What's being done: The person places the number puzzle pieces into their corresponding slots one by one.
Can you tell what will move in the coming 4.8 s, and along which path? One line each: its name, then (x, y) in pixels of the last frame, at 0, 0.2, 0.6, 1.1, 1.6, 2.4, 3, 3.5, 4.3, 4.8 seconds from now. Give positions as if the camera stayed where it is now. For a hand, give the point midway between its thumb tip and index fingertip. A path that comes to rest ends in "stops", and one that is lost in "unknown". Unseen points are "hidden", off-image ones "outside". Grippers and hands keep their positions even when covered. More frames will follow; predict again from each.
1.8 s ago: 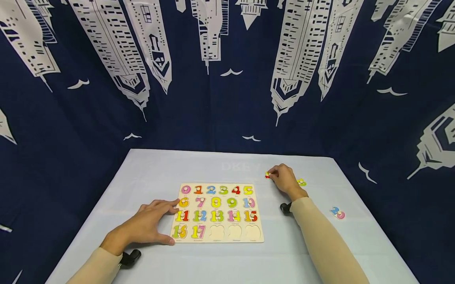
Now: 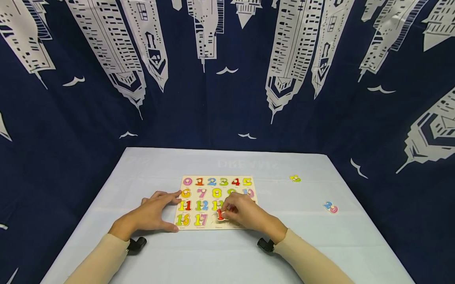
yellow and green number 19 piece: (295, 178) (295, 178) (295, 178) (295, 178) (295, 178) (295, 178) (295, 178) (294, 180) (292, 181) (281, 185)
right hand: (228, 215) (224, 219) (223, 219) (222, 219) (223, 220) (223, 220) (247, 202) (283, 181) (297, 180) (286, 184)

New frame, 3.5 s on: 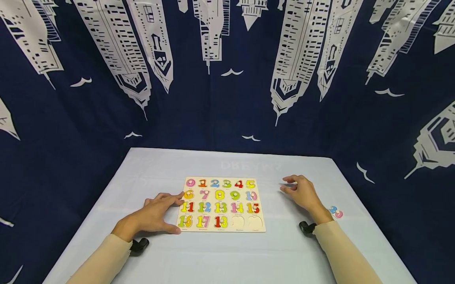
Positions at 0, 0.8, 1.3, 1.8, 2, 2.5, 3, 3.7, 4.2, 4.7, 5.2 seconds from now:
yellow and green number 19 piece: (298, 183) (296, 184) (285, 188) (260, 203) (252, 211) (237, 222) stops
right hand: (287, 184) (302, 183) (290, 187) (266, 203) (257, 211) (243, 223) (242, 224) (261, 211) (310, 200) (341, 205) (341, 210)

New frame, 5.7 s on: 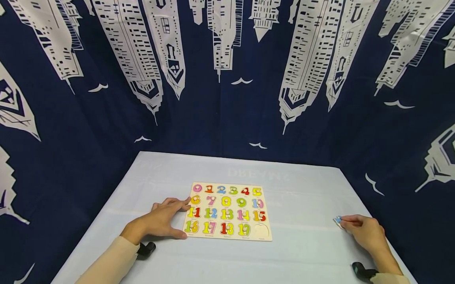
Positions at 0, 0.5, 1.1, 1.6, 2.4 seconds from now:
blue and pink number 20 piece: (341, 222) (320, 215) (276, 223) (265, 229) (262, 230)
right hand: (347, 220) (324, 214) (281, 223) (269, 229) (265, 230)

